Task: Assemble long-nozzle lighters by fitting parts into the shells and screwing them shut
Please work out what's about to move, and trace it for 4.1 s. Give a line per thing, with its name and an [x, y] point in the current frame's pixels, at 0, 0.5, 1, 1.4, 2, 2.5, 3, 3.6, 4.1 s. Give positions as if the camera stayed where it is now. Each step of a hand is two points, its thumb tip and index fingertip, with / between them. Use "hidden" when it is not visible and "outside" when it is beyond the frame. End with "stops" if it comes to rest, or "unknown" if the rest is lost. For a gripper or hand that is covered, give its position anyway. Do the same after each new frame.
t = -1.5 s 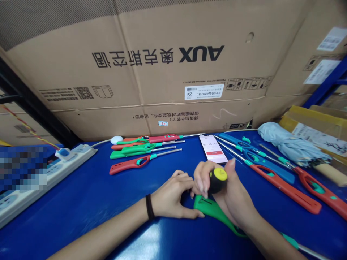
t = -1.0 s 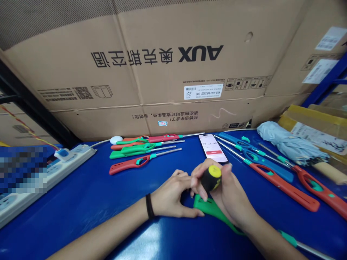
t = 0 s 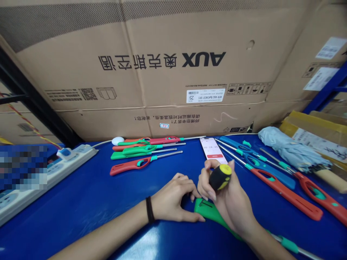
black and yellow screwdriver: [219, 178] [228, 186] [234, 183] [221, 180] [221, 176] [219, 177] [219, 177] [218, 173] [219, 180]
metal nozzle with teal collar: [301, 251] [303, 251] [303, 249] [304, 250] [302, 246] [305, 246] [305, 246] [296, 229] [304, 242]
left hand: [208, 226]/[199, 203] [207, 225]/[199, 203] [207, 226]/[197, 204] [206, 225]/[198, 203] [206, 225]/[199, 203] [206, 225]/[198, 203] [206, 225]/[197, 202] [204, 223]/[200, 206] [203, 216]/[200, 208]
right hand: [233, 159]/[207, 173] [242, 159]/[215, 190] [244, 155]/[229, 197] [245, 163]/[214, 184] [240, 156]/[213, 183] [240, 162]/[210, 181] [236, 159]/[209, 184] [235, 156]/[207, 175] [233, 161]/[203, 180]

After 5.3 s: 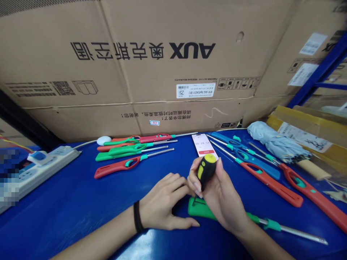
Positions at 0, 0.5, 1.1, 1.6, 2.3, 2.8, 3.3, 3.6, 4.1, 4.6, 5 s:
black and yellow screwdriver: [205, 170] [207, 170] [208, 169] [208, 168] [212, 176] [210, 175] [204, 179] [202, 178] [207, 186] [209, 177] [209, 177]
left hand: [200, 227]/[195, 197] [198, 221]/[196, 199] [197, 221]/[195, 199] [196, 220]/[196, 199] [197, 221]/[196, 199] [194, 209]/[195, 205] stops
right hand: [217, 156]/[192, 170] [217, 154]/[193, 171] [220, 153]/[197, 169] [220, 153]/[196, 169] [233, 160]/[200, 175] [226, 165]/[199, 178] [215, 165]/[191, 185] [212, 168]/[194, 181] [215, 164]/[194, 189] [223, 161]/[196, 181] [222, 168]/[197, 181]

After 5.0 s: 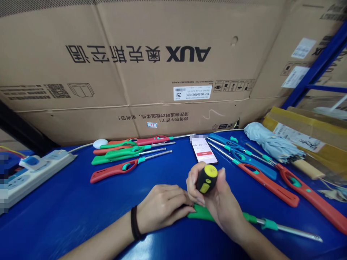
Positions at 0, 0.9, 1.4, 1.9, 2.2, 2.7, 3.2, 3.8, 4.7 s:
black and yellow screwdriver: [206, 180] [204, 180] [203, 178] [205, 178] [206, 181] [256, 157] [230, 214] [193, 188] [209, 188]
green lighter body shell: [207, 214] [208, 213] [208, 213] [208, 213] [208, 214] [217, 214] [211, 212] [182, 186] [187, 190]
metal nozzle with teal collar: [286, 230] [287, 230] [287, 230] [287, 230] [287, 229] [299, 233] [298, 231] [263, 211] hidden
left hand: [194, 211]/[193, 207] [194, 210]/[193, 207] [194, 210]/[193, 207] [194, 209]/[192, 207] [194, 209]/[192, 206] [193, 209]/[195, 206] [193, 209]/[194, 208] [182, 190]/[180, 195] [173, 170]/[170, 173]
right hand: [218, 170]/[195, 184] [213, 172]/[193, 181] [214, 171]/[191, 175] [213, 181]/[195, 177] [215, 175]/[191, 179] [288, 143]/[250, 148] [214, 227]/[211, 208] [189, 193]/[190, 189] [199, 205]/[199, 188]

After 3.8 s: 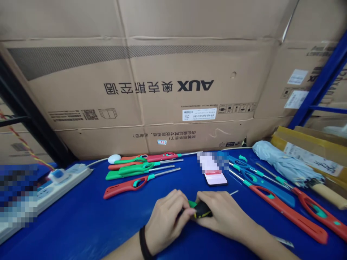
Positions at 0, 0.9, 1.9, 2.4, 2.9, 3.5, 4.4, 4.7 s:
black and yellow screwdriver: [203, 209] [220, 210] [221, 224] [217, 223] [222, 195] [222, 201] [237, 204] [237, 204]
green lighter body shell: [192, 207] [197, 212] [195, 216] [193, 217] [199, 217] outside [194, 213] [193, 214]
metal nozzle with teal collar: [282, 241] hidden hidden hidden [261, 249] [239, 210] [216, 169] [223, 175]
left hand: [193, 210]/[190, 216] [182, 188]/[179, 192] [188, 225]/[195, 211] [187, 221]/[196, 209] [184, 227]/[203, 224] outside [195, 221]/[203, 219] [194, 224]/[202, 222]
right hand: [199, 215]/[200, 211] [210, 230]/[210, 211] [214, 230]/[209, 232] [216, 228]/[208, 231] [211, 204]/[214, 193] [213, 196]/[214, 195] [202, 206]/[199, 214] [200, 211]/[199, 214]

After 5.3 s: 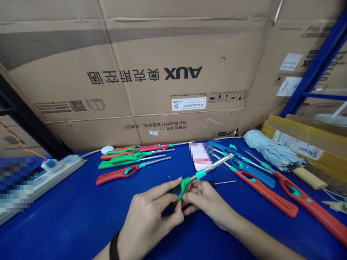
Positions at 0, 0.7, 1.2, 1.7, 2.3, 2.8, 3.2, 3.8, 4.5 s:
green lighter body shell: [181, 191] [182, 189] [174, 195] [162, 212] [158, 202] [166, 199] [170, 198] [167, 199] [172, 196]
green lighter cover half: hidden [185, 200] [164, 220] [158, 239] stops
metal nozzle with teal collar: [213, 167] [222, 173] [209, 182] [213, 203] [215, 217] [217, 231] stops
teal lighter trigger: hidden hidden hidden [171, 208] [168, 200] [176, 198] [180, 197] [180, 195] [182, 183]
left hand: [179, 203]/[184, 203] [179, 197]/[185, 197] [173, 197]/[176, 207] [176, 197]/[176, 203] [154, 211]/[160, 199] [164, 204]/[171, 196] [165, 205]/[173, 194] [166, 206]/[173, 190] [165, 200]/[174, 194]
right hand: [179, 197]/[180, 193] [185, 186]/[183, 194] [184, 203]/[181, 205] [177, 230]/[186, 255] [175, 205]/[177, 203] [180, 204]/[184, 205] [178, 202]/[185, 204] [181, 197]/[189, 203] [184, 184]/[192, 190]

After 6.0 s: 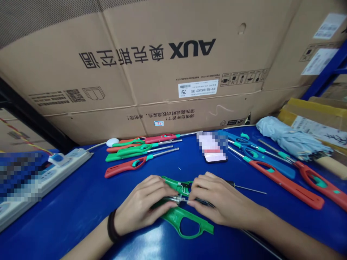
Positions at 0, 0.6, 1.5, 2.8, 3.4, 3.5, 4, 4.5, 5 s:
green lighter body shell: [178, 186] [180, 188] [181, 189] [185, 189] [185, 189] [185, 189] [183, 195] [188, 191] [185, 187]
green lighter cover half: [178, 218] [178, 217] [178, 217] [180, 215] [180, 198] [176, 187] [178, 191] [181, 187] [182, 197]
metal nozzle with teal collar: [253, 238] [253, 238] [253, 238] [253, 238] [249, 227] [243, 223] stops
clear lighter fuel tank: [168, 200] [151, 175] [168, 186] [175, 187] stops
left hand: [175, 204]/[179, 196] [158, 181]/[162, 176] [165, 189]/[170, 182] [172, 221]/[179, 216] [171, 202]/[180, 193] [167, 191]/[174, 181] [172, 181]/[179, 181] [182, 203]/[186, 180] [175, 199]/[183, 193]
right hand: [190, 202]/[193, 206] [193, 200]/[197, 207] [196, 189]/[199, 194] [224, 225]/[227, 207] [226, 217]/[225, 197] [217, 215]/[212, 187] [207, 199]/[205, 192] [206, 189]/[206, 187] [180, 168]/[180, 170]

